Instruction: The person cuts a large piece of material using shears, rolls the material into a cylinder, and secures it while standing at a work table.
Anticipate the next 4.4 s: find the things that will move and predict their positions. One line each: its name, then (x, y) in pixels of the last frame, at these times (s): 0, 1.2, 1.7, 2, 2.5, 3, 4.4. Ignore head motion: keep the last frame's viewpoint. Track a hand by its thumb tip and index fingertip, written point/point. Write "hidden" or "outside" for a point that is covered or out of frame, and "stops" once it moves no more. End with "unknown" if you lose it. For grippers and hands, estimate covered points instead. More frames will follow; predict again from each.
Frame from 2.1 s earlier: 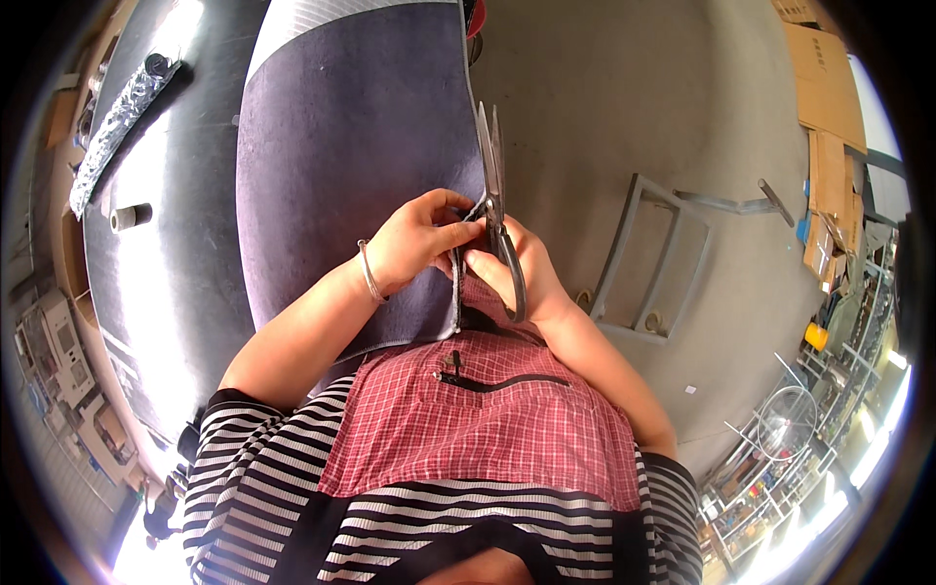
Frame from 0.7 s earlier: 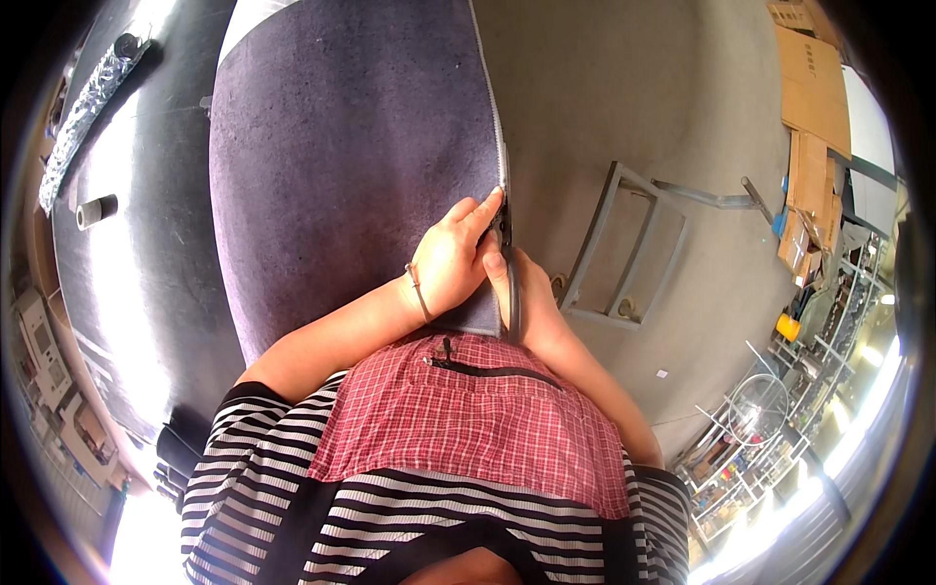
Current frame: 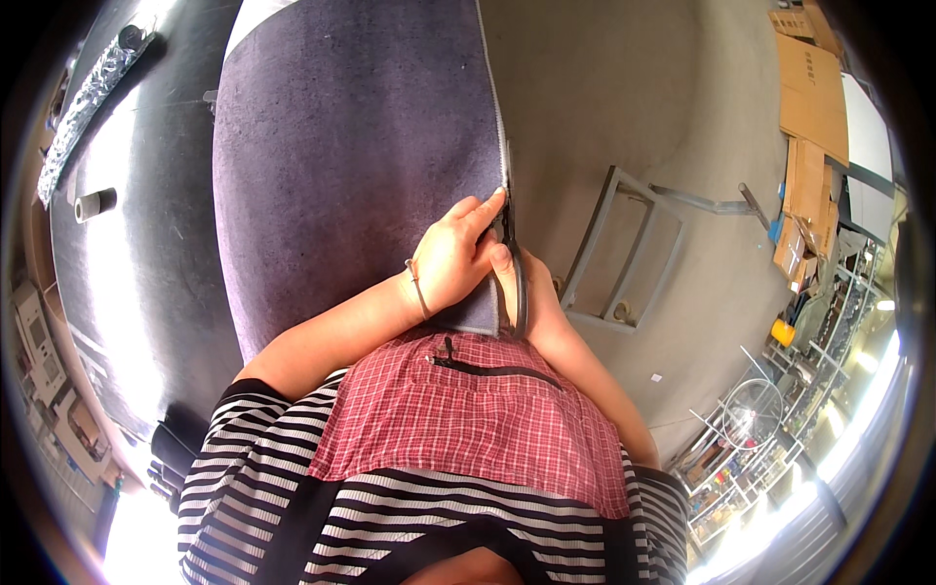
black-handled shears: (512, 238) (524, 210) (522, 226) (521, 228) (524, 225) (521, 225) (529, 201)
right hand: (495, 248)/(489, 253) (513, 213)/(494, 241) (502, 234)/(505, 248) (504, 234)/(501, 255) (511, 235)/(495, 251) (503, 232)/(497, 254) (523, 206)/(501, 233)

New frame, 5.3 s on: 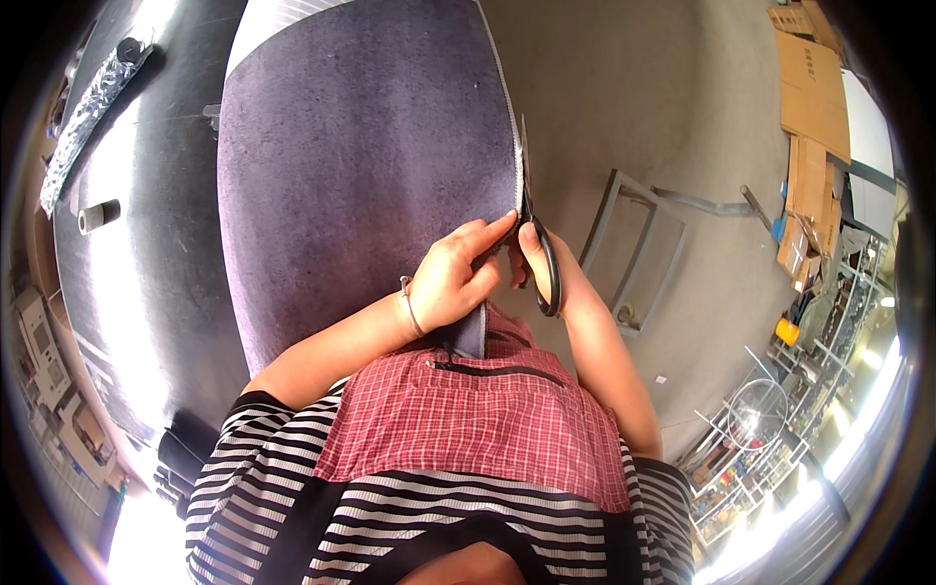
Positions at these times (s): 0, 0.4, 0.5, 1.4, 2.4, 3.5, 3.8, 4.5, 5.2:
black-handled shears: (529, 214) (527, 212) (527, 212) (562, 174) (507, 211) (513, 209) (515, 197) (522, 194) (523, 193)
purple and grey partly rolled mat: (369, 164) (366, 164) (366, 164) (366, 160) (350, 153) (355, 157) stops
left hand: (486, 264)/(512, 216) (485, 264)/(511, 216) (484, 264)/(511, 216) (485, 268)/(507, 220) (480, 170)/(488, 136) (494, 189)/(506, 139) (491, 188)/(506, 139) (499, 192)/(508, 142) (499, 194)/(513, 142)
right hand: (523, 222)/(503, 239) (519, 220)/(499, 240) (520, 221)/(498, 243) (519, 189)/(516, 200) (488, 223)/(486, 233) (493, 209)/(491, 224) (491, 195)/(493, 212) (504, 202)/(503, 225) (499, 203)/(504, 211)

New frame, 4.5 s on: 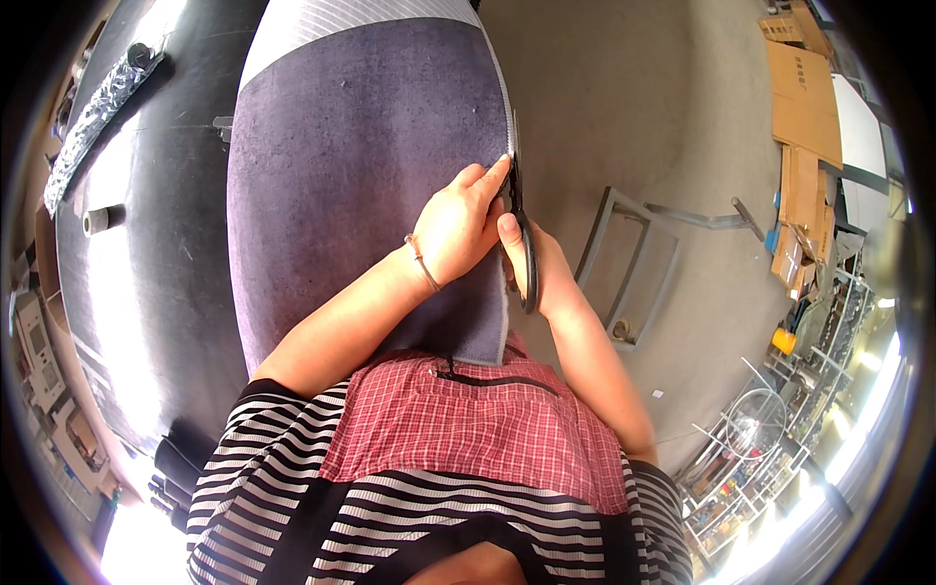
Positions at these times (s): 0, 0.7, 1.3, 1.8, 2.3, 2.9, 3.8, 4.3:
black-handled shears: (519, 209) (520, 208) (526, 202) (522, 195) (564, 203) (566, 60) outside outside
purple and grey partly rolled mat: (366, 173) (366, 173) (368, 172) (366, 172) (324, 179) (215, 224) (301, 213) (296, 199)
left hand: (497, 207)/(506, 159) (497, 209)/(510, 160) (502, 212)/(511, 162) (502, 208)/(510, 162) (443, 171)/(457, 124) (274, 280)/(285, 208) (400, 303)/(365, 270) (376, 199)/(355, 193)
right hand: (502, 217)/(501, 239) (497, 217)/(502, 226) (513, 205)/(498, 233) (507, 195)/(496, 236) (546, 200)/(535, 230) (543, 56)/(535, 77) outside outside

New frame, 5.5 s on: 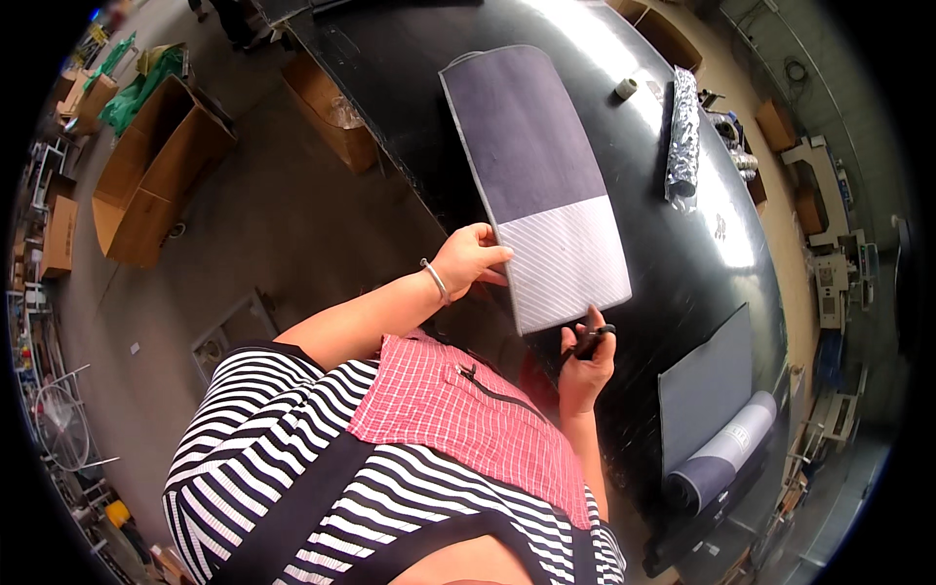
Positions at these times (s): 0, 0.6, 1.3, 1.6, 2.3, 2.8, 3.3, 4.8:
black-handled shears: (594, 336) (641, 240) (671, 255) (652, 253) (667, 314) (660, 315) (656, 320) (644, 315)
purple and grey partly rolled mat: (537, 183) (532, 125) (585, 109) (600, 125) (599, 146) (598, 144) stops
left hand: (512, 250)/(513, 241) (546, 167)/(530, 117) (628, 221)/(645, 177) (611, 228)/(621, 216) (592, 244)/(611, 246) (597, 240)/(608, 243) (597, 234)/(613, 241) (592, 245)/(607, 242)
right hand: (570, 331)/(589, 320) (590, 238)/(609, 222) (632, 235)/(632, 226) (609, 245)/(614, 238) (656, 340)/(703, 316) (649, 343)/(697, 323) (643, 347)/(693, 331) (629, 340)/(679, 329)

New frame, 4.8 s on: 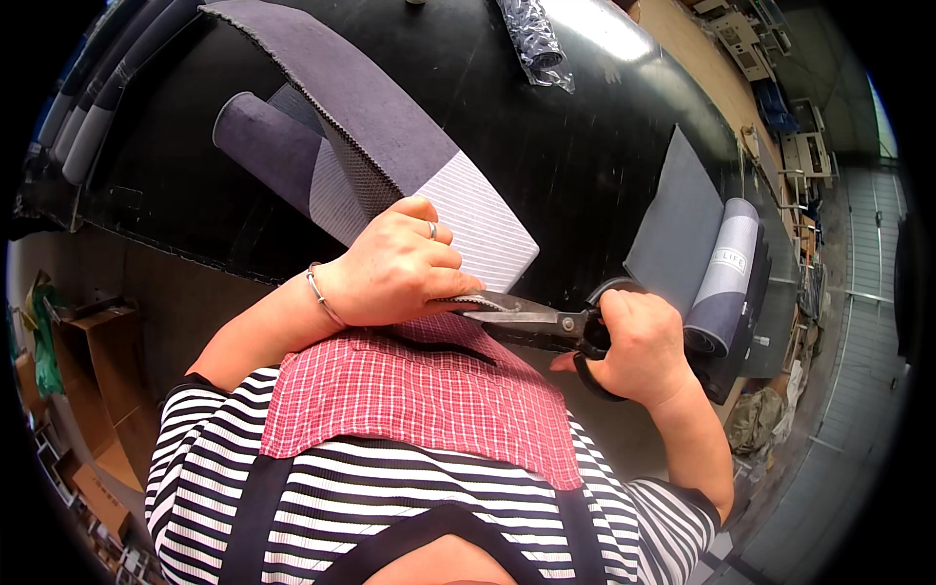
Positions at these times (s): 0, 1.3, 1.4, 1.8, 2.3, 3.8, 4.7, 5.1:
black-handled shears: (565, 325) (557, 318) (557, 318) (553, 316) (542, 314) (492, 291) (565, 180) (449, 185)
purple and grey partly rolled mat: (388, 161) (380, 155) (380, 155) (379, 154) (378, 153) (365, 157) (333, 159) (327, 159)
left hand: (464, 298)/(478, 288) (455, 296)/(454, 283) (457, 296)/(456, 282) (461, 296)/(457, 279) (469, 299)/(486, 256) (375, 239)/(391, 184) (285, 229)/(299, 209) (278, 220)/(290, 202)
right hand: (559, 359)/(610, 325) (552, 356)/(606, 328) (551, 356)/(604, 327) (549, 355)/(604, 328) (538, 353)/(594, 323) (458, 313)/(482, 306) (531, 187)/(534, 183) (437, 206)/(440, 197)

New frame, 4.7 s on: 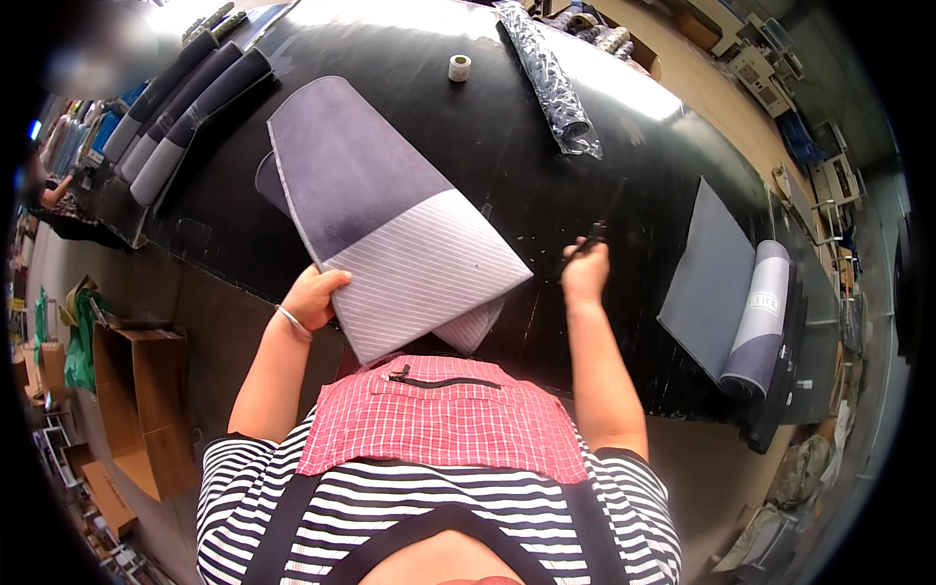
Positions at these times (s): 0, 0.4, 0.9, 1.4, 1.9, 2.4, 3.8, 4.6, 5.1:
black-handled shears: (592, 238) (488, 246) (539, 274) (550, 272) (636, 381) (669, 429) (452, 303) (396, 357) (359, 390)
purple and grey partly rolled mat: (388, 222) (383, 223) (381, 217) (391, 218) (382, 205) (382, 205) (349, 192) (288, 197) (252, 196)
left hand: (346, 277)/(358, 262) (339, 269)/(350, 256) (327, 264)/(305, 241) (515, 348)/(530, 324) (528, 314)/(539, 286) (595, 402)/(604, 388) (253, 377)/(261, 367) (270, 221)/(284, 221) (262, 209)/(273, 194)
right hand: (562, 247)/(565, 243) (477, 264)/(480, 256) (514, 280)/(521, 282) (525, 281)/(528, 287) (614, 377)/(616, 380) (654, 421)/(654, 424) (423, 302)/(435, 301) (374, 341)/(383, 351) (340, 363)/(351, 375)

